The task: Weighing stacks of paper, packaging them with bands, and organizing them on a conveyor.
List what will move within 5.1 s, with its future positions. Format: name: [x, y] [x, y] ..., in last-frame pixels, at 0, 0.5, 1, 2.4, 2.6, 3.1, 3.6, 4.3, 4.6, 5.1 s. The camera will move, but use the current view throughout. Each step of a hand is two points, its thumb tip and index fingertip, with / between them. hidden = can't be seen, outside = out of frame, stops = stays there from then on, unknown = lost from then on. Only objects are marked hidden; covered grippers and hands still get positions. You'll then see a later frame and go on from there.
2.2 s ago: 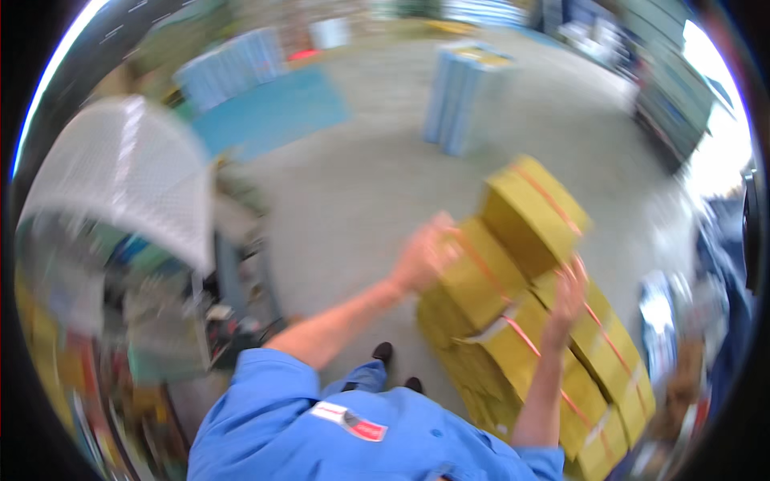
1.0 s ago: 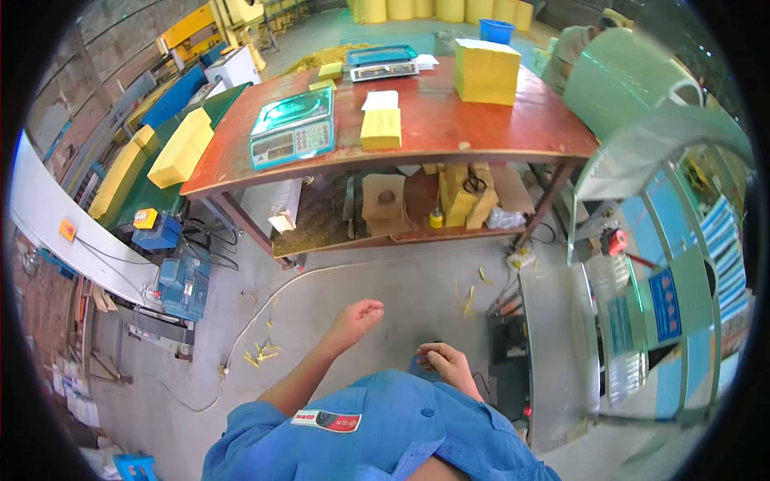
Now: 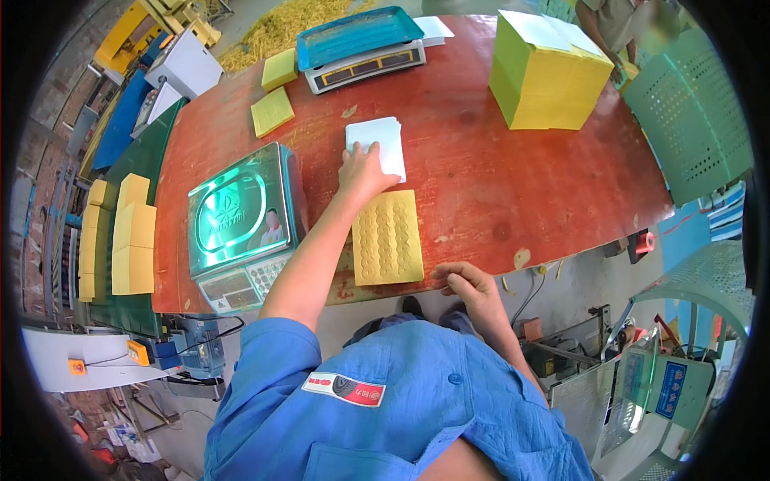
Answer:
yellow paper stack: [533, 82] [533, 82] [533, 82] [510, 268] [514, 236] [530, 201] [520, 204] [531, 205] stops
white paper sheet: [377, 144] [380, 137] [530, 167] [511, 297] [521, 289] [596, 219] [573, 212] [594, 238] [594, 199] [588, 206]
white paper sheet: [533, 30] [533, 30] [533, 30] [527, 255] [490, 215] hidden hidden hidden hidden hidden
left hand: [393, 179]/[374, 145] [353, 150]/[357, 139] [487, 127]/[485, 138] [584, 217]/[583, 205] [552, 170]/[548, 163] [463, 158]/[484, 157] [439, 183]/[454, 175] [446, 193]/[454, 182] [445, 195]/[451, 183] [436, 195]/[445, 187]
right hand: [451, 278]/[438, 271] [444, 193]/[430, 185] [544, 181]/[539, 172] [521, 303]/[508, 285] [535, 299]/[525, 281] [608, 223]/[593, 210] [582, 222]/[571, 202] [592, 212]/[577, 205] [603, 214]/[585, 205] [594, 214]/[587, 219]

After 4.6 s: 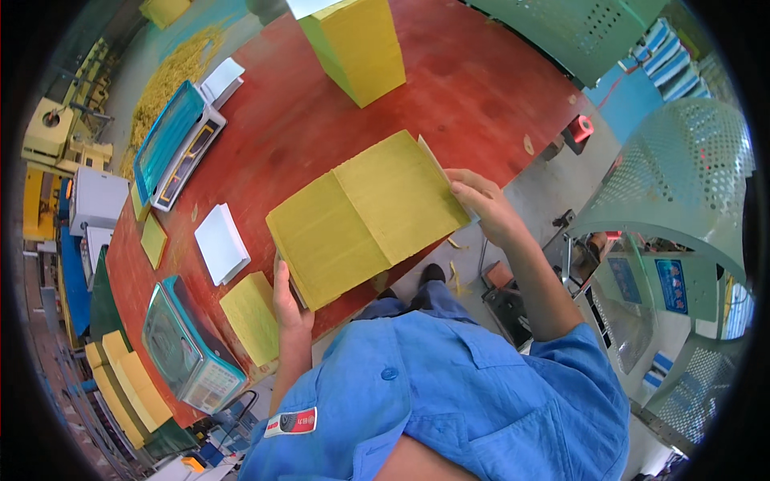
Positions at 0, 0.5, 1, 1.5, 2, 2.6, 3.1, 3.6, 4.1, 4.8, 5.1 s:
yellow paper stack: [366, 220] [370, 217] [368, 216] [365, 218] [344, 229] [348, 224] [343, 227] [347, 224] [348, 224] [349, 222] [320, 242]
white paper sheet: hidden hidden hidden hidden [296, 273] [300, 261] [280, 252] [295, 269] [296, 266] [292, 258] [303, 271]
left hand: [281, 264]/[290, 240] [277, 266]/[289, 246] [275, 268]/[289, 248] [278, 269]/[290, 249] [311, 299]/[295, 256] [306, 277]/[310, 269] [295, 283]/[288, 287] [301, 277]/[303, 279] [300, 269]/[303, 273] [314, 274]/[303, 267] [343, 306]/[302, 270]
right hand: [455, 185]/[438, 178] [450, 185]/[448, 192] [447, 182]/[444, 186] [447, 182]/[443, 186] [466, 171]/[451, 168] [466, 165]/[454, 161] stops

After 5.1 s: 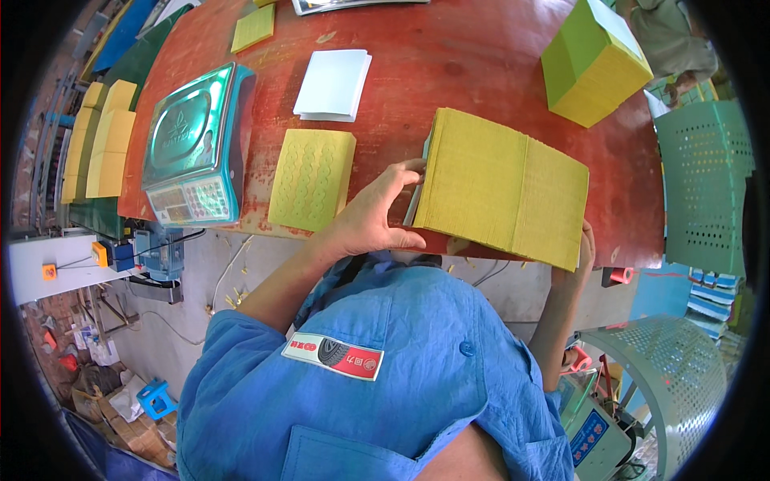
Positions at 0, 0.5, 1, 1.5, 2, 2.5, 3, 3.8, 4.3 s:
yellow paper stack: [503, 186] [502, 185] [491, 189] [499, 187] [502, 190] [496, 192] [493, 186] [487, 336] [469, 452]
left hand: [424, 242]/[421, 181] [420, 231]/[420, 176] [396, 161]/[407, 145] [441, 108]/[447, 116] [434, 112]/[442, 114] [398, 125]/[407, 130] [393, 135]/[419, 135] [465, 261]/[487, 272] [491, 414]/[489, 417]

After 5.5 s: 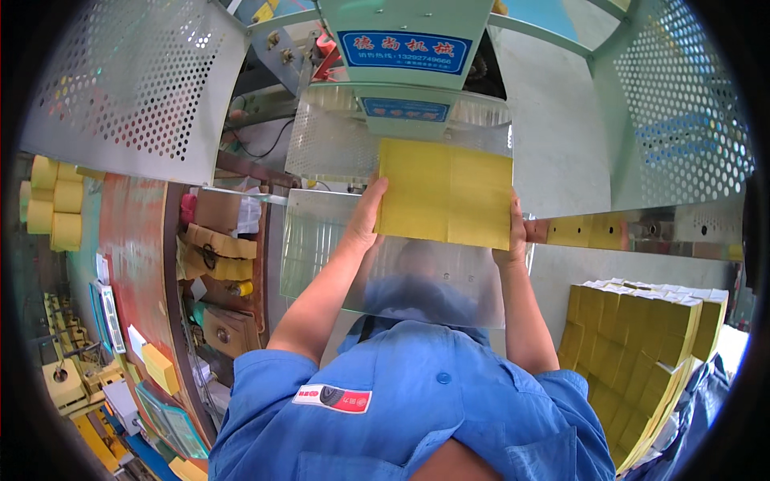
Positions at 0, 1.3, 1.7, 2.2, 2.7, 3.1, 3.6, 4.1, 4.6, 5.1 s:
yellow paper stack: [444, 194] [458, 198] [455, 196] [420, 258] [422, 251] [462, 355] [557, 437] [688, 369] [700, 335] [712, 340]
left hand: [388, 179]/[395, 162] [409, 188]/[412, 185] [397, 184]/[397, 178] [364, 257]/[356, 260] [356, 226]/[366, 228] [408, 293]/[419, 290] [572, 390]/[567, 392] [706, 319]/[695, 323] [710, 295]/[698, 299] [672, 283]/[663, 278]
right hand: [517, 199]/[500, 180] [512, 209]/[497, 192] [494, 210]/[486, 195] [484, 246]/[472, 234] [478, 238]/[470, 234] [494, 342]/[492, 327] [548, 433]/[549, 422] [672, 392]/[675, 381] [683, 364]/[682, 356] [702, 378]/[706, 370]

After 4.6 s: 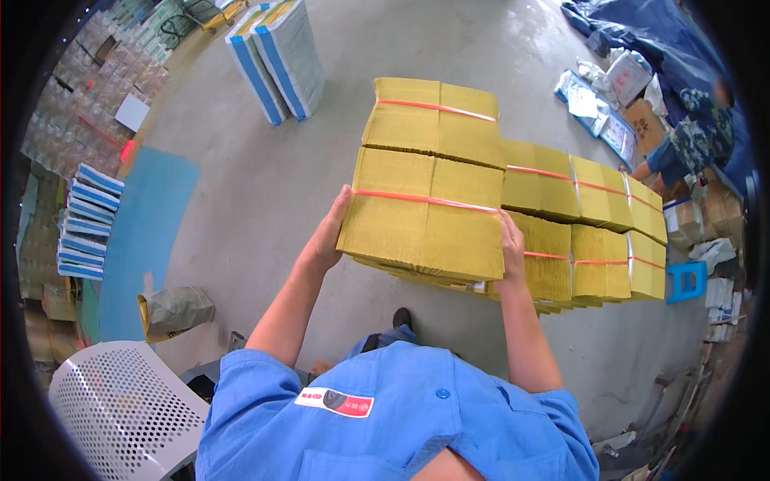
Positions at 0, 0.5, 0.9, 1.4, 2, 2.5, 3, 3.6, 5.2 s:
yellow paper stack: [423, 212] [405, 240] hidden hidden hidden hidden hidden hidden hidden
left hand: [345, 187]/[371, 191] [315, 298]/[322, 289] [371, 439]/[369, 431] outside [445, 476]/[450, 470] outside/[433, 473] outside outside outside
right hand: [496, 215]/[484, 206] [503, 274]/[483, 265] [359, 385]/[355, 390] [328, 408]/[322, 399] [316, 404]/[317, 406] [347, 375]/[351, 370] [360, 449]/[363, 447] outside outside

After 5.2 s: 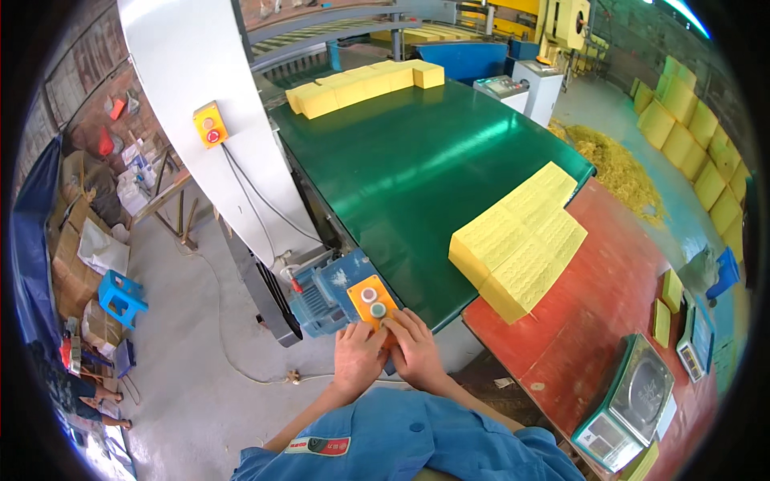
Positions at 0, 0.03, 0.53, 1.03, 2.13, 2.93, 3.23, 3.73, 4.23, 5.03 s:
left hand: [387, 350]/[387, 332] [386, 350]/[386, 332] [379, 341]/[382, 321] [384, 332]/[384, 310] [395, 334]/[395, 311] stops
right hand: [397, 343]/[390, 319] [396, 344]/[389, 319] [403, 382]/[404, 357] [394, 433]/[391, 414] [373, 426]/[380, 412] [374, 425]/[379, 412] [372, 427]/[377, 414] stops

